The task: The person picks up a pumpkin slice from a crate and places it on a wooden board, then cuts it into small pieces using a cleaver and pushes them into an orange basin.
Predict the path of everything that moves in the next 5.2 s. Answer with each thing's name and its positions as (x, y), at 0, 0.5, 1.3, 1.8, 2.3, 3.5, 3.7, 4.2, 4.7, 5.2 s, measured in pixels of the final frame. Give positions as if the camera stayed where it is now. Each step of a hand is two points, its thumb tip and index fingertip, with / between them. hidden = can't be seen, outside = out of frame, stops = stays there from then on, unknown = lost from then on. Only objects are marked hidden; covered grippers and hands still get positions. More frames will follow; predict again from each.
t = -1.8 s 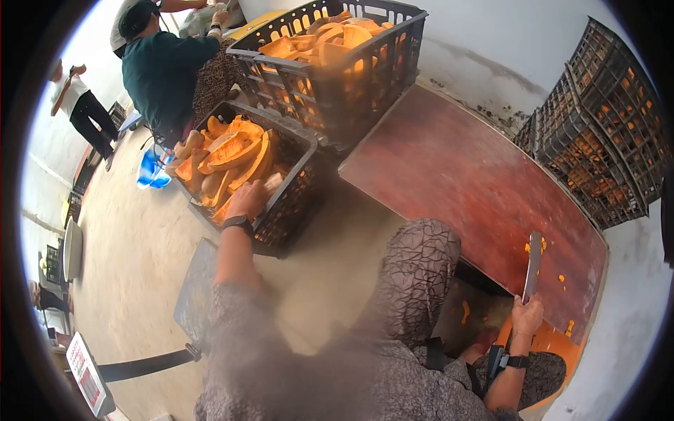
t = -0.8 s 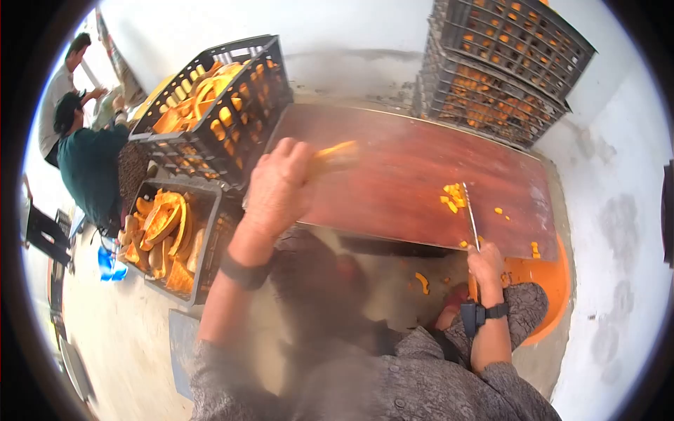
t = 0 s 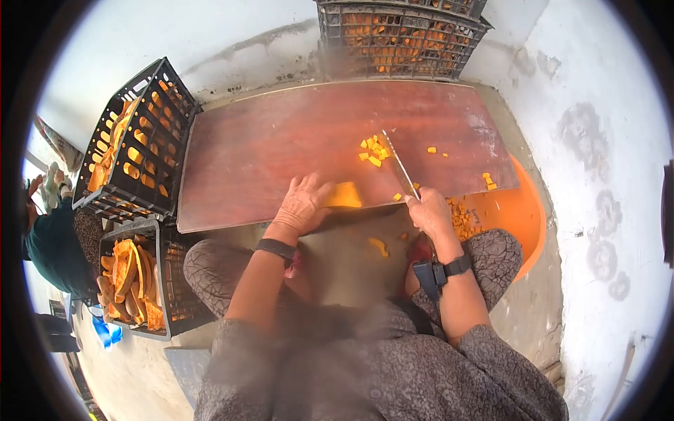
steel cleaver: (401, 166) (407, 166) (388, 163) (404, 162) (367, 176) (358, 176) (356, 178) (352, 177) (334, 166) (347, 167)
large pumpkin slice: (335, 196) (334, 190) (317, 193) (326, 190) (336, 188) (332, 184) (332, 185) (330, 186) (328, 187) (332, 183)
left hand: (323, 207)/(331, 185) (333, 206)/(329, 178) (362, 187)/(377, 158) (348, 186)/(347, 165) (336, 206)/(337, 173) (338, 195)/(340, 178) stops
right hand: (409, 194)/(417, 200) (412, 202)/(413, 210) (399, 203)/(401, 213) (412, 197)/(413, 207) (384, 207)/(392, 215) (378, 209)/(390, 215) (379, 212)/(392, 215) (380, 213)/(390, 218) (366, 209)/(369, 207) (378, 203)/(379, 203)

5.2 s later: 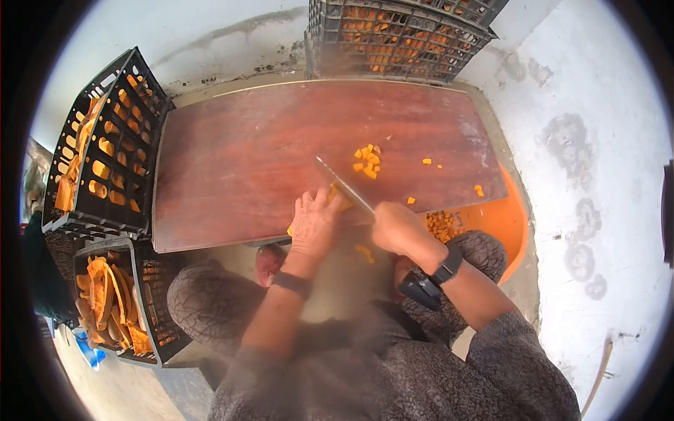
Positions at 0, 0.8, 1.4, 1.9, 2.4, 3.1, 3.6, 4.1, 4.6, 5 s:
steel cleaver: (347, 186) (340, 174) (345, 173) (348, 194) (337, 190) (331, 184) (323, 176) (325, 171) (330, 176) (331, 184)
right hand: (381, 227)/(381, 225) (366, 216)/(372, 220) (370, 213)/(377, 213) (378, 234)/(387, 236) (374, 233)/(380, 229) (370, 226)/(368, 225) (359, 212)/(360, 208) (358, 210)/(354, 207) (363, 216)/(371, 217) (369, 223)/(370, 222)

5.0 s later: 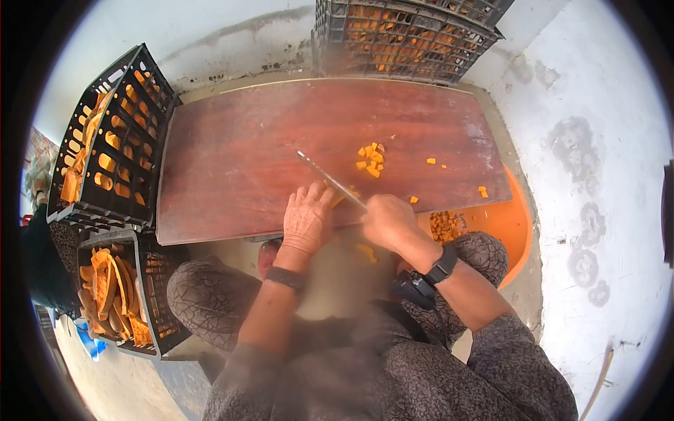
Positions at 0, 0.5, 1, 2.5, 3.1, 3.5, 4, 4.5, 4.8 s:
steel cleaver: (333, 181) (331, 181) (325, 177) (330, 186) (324, 183) (323, 182) (311, 178) (326, 166) (320, 177)
right hand: (370, 220)/(372, 220) (374, 218)/(372, 216) (366, 212)/(365, 208) (370, 223)/(374, 224) (368, 220)/(365, 218) (364, 215)/(362, 213) (352, 212)/(351, 210) (356, 210)/(355, 211) (359, 215)/(364, 212)

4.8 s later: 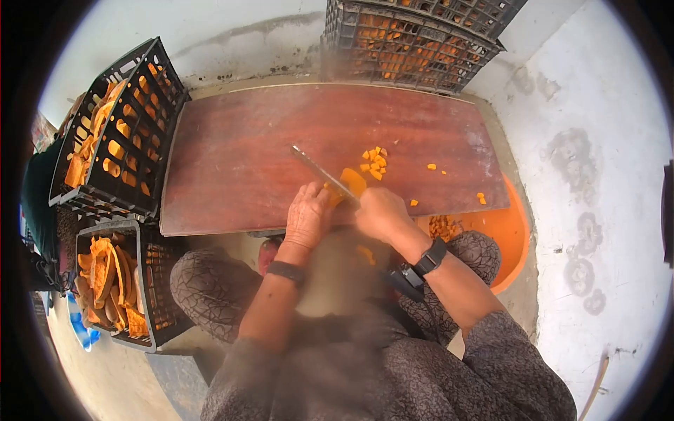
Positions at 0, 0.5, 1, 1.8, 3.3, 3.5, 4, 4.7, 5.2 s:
steel cleaver: (326, 176) (334, 183) (324, 176) (324, 166) (309, 166) (330, 154) (351, 187) (361, 178) (345, 187)
right hand: (363, 213)/(367, 211) (368, 223)/(372, 221) (358, 216)/(358, 213) (356, 202)/(364, 202) (340, 199)/(342, 196) (355, 189)/(363, 190) (378, 222)/(389, 230) (389, 209)/(395, 206) (374, 221)/(386, 221)

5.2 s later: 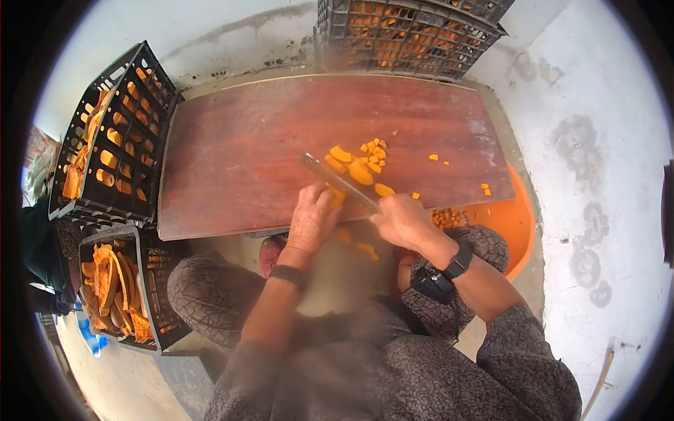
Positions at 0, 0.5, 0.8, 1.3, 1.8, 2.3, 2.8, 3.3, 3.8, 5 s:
steel cleaver: (341, 184) (346, 186) (344, 182) (314, 169) (339, 162) (340, 185) (326, 179) (317, 168) (327, 181) (357, 202)
large pumpkin slice: (332, 198) (334, 195) (332, 195) (329, 196) (331, 198) (330, 201) (327, 199) (327, 202) (327, 201) (302, 194)
left hand: (335, 210)/(333, 192) (330, 204)/(333, 191) (328, 201)/(330, 189) (332, 204)/(332, 192) (331, 205)/(332, 194) (334, 202)/(334, 196) (335, 200)/(330, 191) (330, 206)/(326, 195) (328, 207)/(328, 192) (300, 201)/(296, 193)
right hand: (372, 219)/(385, 219) (378, 222)/(388, 221) (378, 221)/(388, 220) (352, 207)/(353, 201) (370, 200)/(374, 198) (372, 226)/(382, 223) (367, 217)/(368, 214) (349, 205)/(350, 202) (369, 216)/(369, 214) (378, 238)/(386, 245)

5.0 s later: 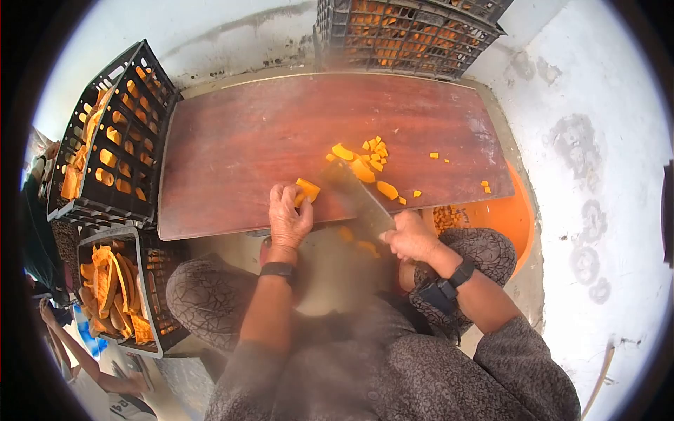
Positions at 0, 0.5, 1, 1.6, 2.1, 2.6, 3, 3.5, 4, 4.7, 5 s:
steel cleaver: (360, 200) (354, 180) (350, 192) (330, 182) (315, 167) (322, 175) (336, 169) (405, 157) (427, 159) (396, 170) (386, 175)
large pumpkin slice: (305, 192) (340, 196) (343, 202) (339, 201) (336, 203) (338, 199) (303, 182) (288, 178) stops
bunch of cut pumpkin strips: (361, 169) (361, 169) (361, 169) (361, 169) (361, 169) (361, 169) (361, 169) (361, 169) (357, 164) (332, 161) (335, 166)
left hand: (302, 199)/(298, 191) (339, 208)/(339, 196) (341, 207)/(341, 195) (341, 206)/(338, 200) (340, 209)/(344, 200) (341, 206)/(336, 199) (305, 195)/(303, 179) (338, 192)/(342, 168) (401, 201)/(407, 178) (349, 182)/(342, 168) (360, 194)/(355, 179)
right hand: (381, 235)/(389, 242) (382, 219)/(392, 220) (379, 231)/(389, 230) (368, 223)/(369, 219) (349, 208)/(353, 202) (360, 215)/(361, 209) (363, 210)/(369, 208) (415, 200)/(416, 207) (431, 196)/(437, 206) (408, 206)/(415, 210) (404, 212)/(406, 212)

